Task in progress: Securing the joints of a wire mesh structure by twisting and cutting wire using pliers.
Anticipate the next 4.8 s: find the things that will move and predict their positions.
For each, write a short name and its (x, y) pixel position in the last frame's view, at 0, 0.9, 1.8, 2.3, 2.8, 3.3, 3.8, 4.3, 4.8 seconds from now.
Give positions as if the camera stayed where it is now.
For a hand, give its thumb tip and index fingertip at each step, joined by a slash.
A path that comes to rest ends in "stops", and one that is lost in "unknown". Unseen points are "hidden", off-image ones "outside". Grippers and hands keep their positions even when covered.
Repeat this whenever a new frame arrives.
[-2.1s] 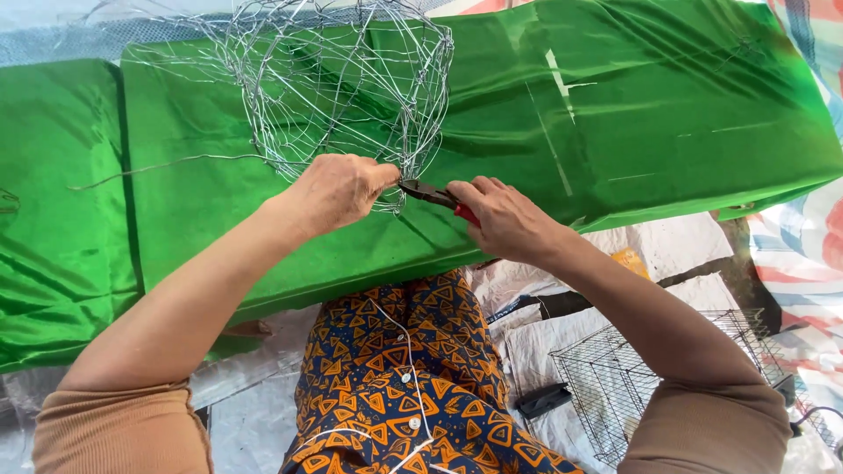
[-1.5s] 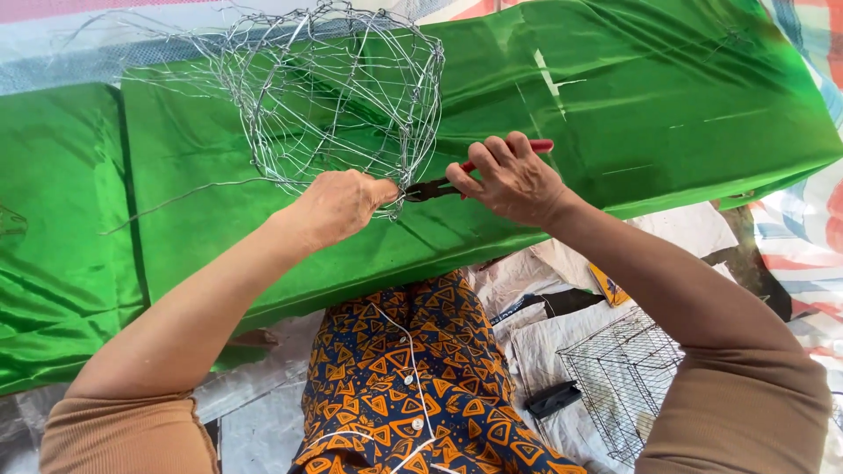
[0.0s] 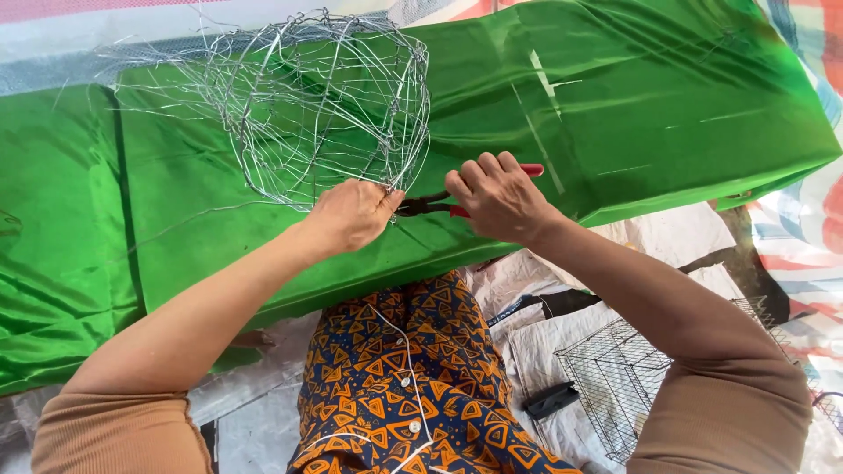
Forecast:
silver wire mesh basket frame: (329, 113) (335, 112) (331, 117) (332, 118) (345, 117) (363, 94) (399, 115) (391, 115) (361, 113)
red-handled pliers: (461, 198) (453, 227) (476, 178) (437, 187) stops
left hand: (398, 187)/(378, 224) (400, 220)/(378, 224) (392, 214)/(379, 211) (401, 212)/(379, 223) (379, 229)/(369, 240) (331, 201)/(324, 208) (359, 253)/(350, 255) (383, 190)/(369, 168) (365, 158)/(335, 159)
right hand: (467, 190)/(455, 177) (468, 244)/(447, 208) (478, 189)/(477, 164) (382, 48)/(394, 13) (453, 104)/(445, 94) (435, 152)/(462, 134) (438, 178)/(452, 166) (437, 187)/(454, 172) (444, 207)/(460, 173)

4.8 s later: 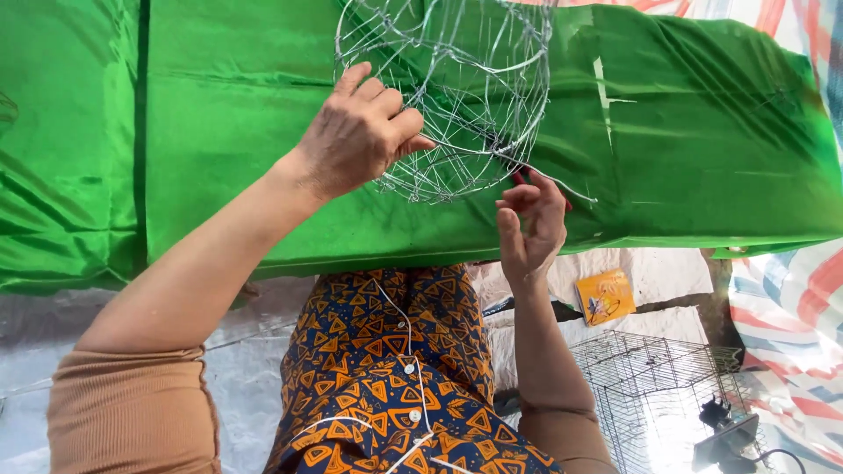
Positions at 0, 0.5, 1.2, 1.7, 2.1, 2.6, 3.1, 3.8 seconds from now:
left hand: (436, 138)/(402, 130) (433, 133)/(403, 122) (457, 189)/(418, 126) (459, 184)/(431, 140) (450, 181)/(426, 142) (461, 130)/(437, 121) (396, 29)/(383, 59) (356, 39)/outside
right hand: (508, 210)/(529, 177) (485, 172)/(472, 167) (491, 131)/(471, 132) (502, 158)/(478, 155) (504, 159)/(484, 157) (484, 124)/(489, 96) (486, 168)/(490, 156) (479, 155)/(496, 144)

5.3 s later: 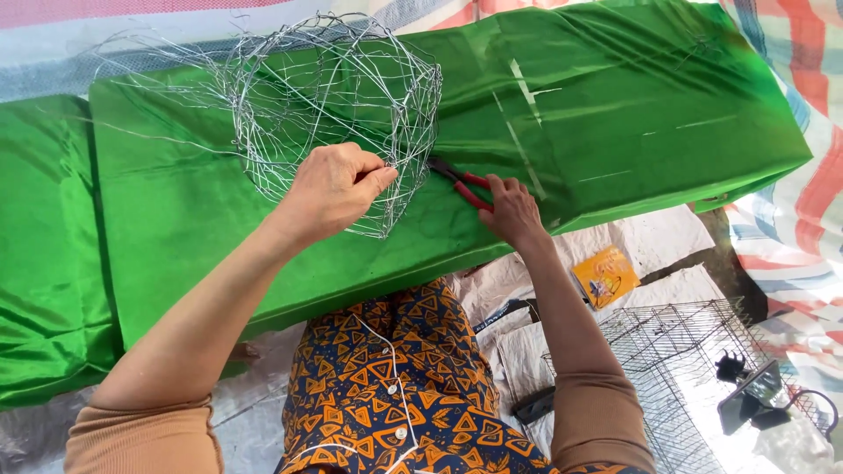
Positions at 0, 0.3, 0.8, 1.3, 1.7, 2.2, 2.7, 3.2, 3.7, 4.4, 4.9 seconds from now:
red-handled pliers: (468, 184) (463, 185) (512, 209) (463, 246) (450, 220) (439, 220) (440, 217) (441, 213) (444, 209) (439, 217) (437, 207)
left hand: (387, 171)/(375, 196) (377, 167)/(367, 197) (375, 167)/(361, 198) (378, 172)/(358, 203) (376, 177)/(355, 203) (377, 178)/(354, 206) (374, 183)/(344, 207) (371, 185)/(341, 207) (367, 188)/(339, 212) (377, 178)/(343, 212) (378, 161)/(379, 196)
right hand: (481, 213)/(488, 181) (477, 215)/(480, 179) (508, 237)/(492, 216) (479, 281)/(438, 233) (470, 253)/(438, 219) (454, 251)/(421, 216) (454, 246)/(422, 216) (461, 241)/(421, 212) (463, 235)/(426, 202) (450, 242)/(443, 222) (447, 218)/(445, 190)

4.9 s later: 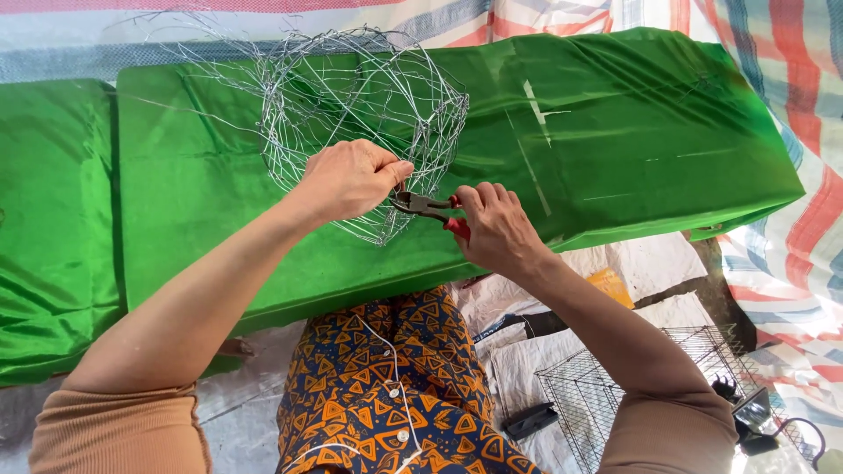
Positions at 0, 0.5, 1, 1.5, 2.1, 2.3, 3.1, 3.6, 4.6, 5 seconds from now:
red-handled pliers: (450, 213) (472, 197) (472, 178) (460, 205) (461, 235) (457, 244) (473, 211) (476, 187) (462, 244) (469, 242)
left hand: (402, 163)/(398, 196) (409, 168)/(392, 207) (410, 173)/(380, 212) (407, 185)/(369, 218) (409, 194)/(386, 216) (409, 197)/(387, 218) (413, 189)/(388, 218) (412, 181)/(393, 212) (415, 187)/(386, 219) (411, 186)/(382, 188)
right hand: (459, 224)/(460, 197) (492, 179)/(481, 169) (489, 149)/(476, 154) (472, 213)/(468, 179) (474, 281)/(465, 248) (468, 287)/(458, 262) (483, 201)/(492, 197) (491, 165)/(491, 168) (473, 274)/(435, 234) (466, 266)/(451, 222)

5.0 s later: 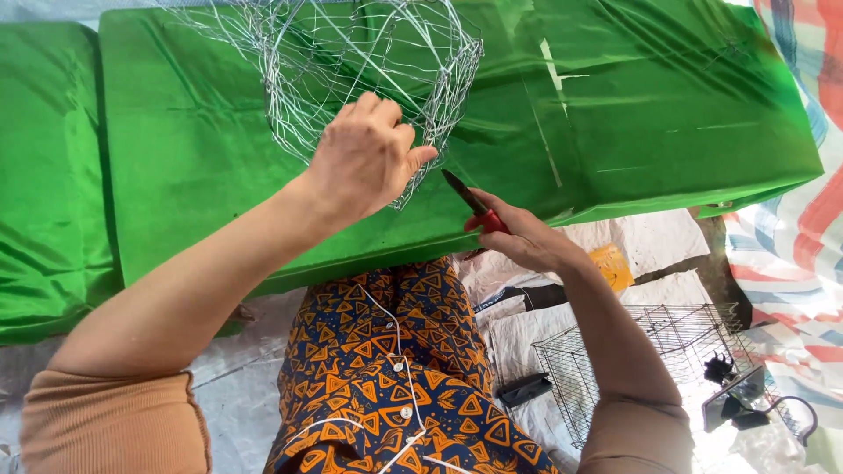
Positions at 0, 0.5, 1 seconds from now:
red-handled pliers: (483, 215) (445, 219) (434, 213)
left hand: (426, 151)/(394, 153) (418, 221)/(393, 201) (401, 185)/(394, 172)
right hand: (480, 240)/(464, 192) (433, 232)/(422, 197) (421, 227)/(409, 189)

